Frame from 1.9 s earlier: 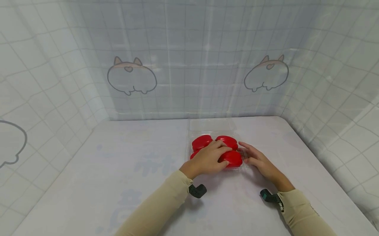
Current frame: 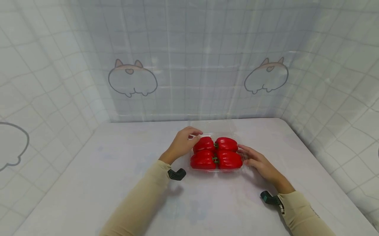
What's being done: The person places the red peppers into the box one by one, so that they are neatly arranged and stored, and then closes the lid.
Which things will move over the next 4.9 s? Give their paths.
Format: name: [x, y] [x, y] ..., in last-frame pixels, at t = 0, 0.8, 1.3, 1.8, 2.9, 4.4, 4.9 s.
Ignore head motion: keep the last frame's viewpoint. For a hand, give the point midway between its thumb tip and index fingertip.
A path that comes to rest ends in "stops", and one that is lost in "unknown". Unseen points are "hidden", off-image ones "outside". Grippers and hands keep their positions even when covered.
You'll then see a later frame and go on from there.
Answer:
clear plastic box with hinged lid: [214, 146] [214, 146] [215, 145] [215, 144] [213, 137] [215, 147] [216, 148]
left hand: [196, 136] [185, 129] [184, 127] [184, 128] [184, 115] [184, 132] [186, 140]

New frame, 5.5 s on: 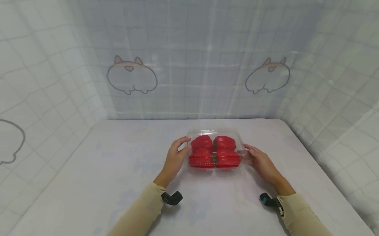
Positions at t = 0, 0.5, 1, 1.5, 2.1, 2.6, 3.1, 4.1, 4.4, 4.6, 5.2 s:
left hand: [185, 143] [185, 146] [182, 153] [183, 158] [182, 160] [181, 159] [183, 162] stops
right hand: [242, 148] [241, 151] [240, 153] [241, 154] [241, 155] [241, 157] [242, 158] [241, 161] stops

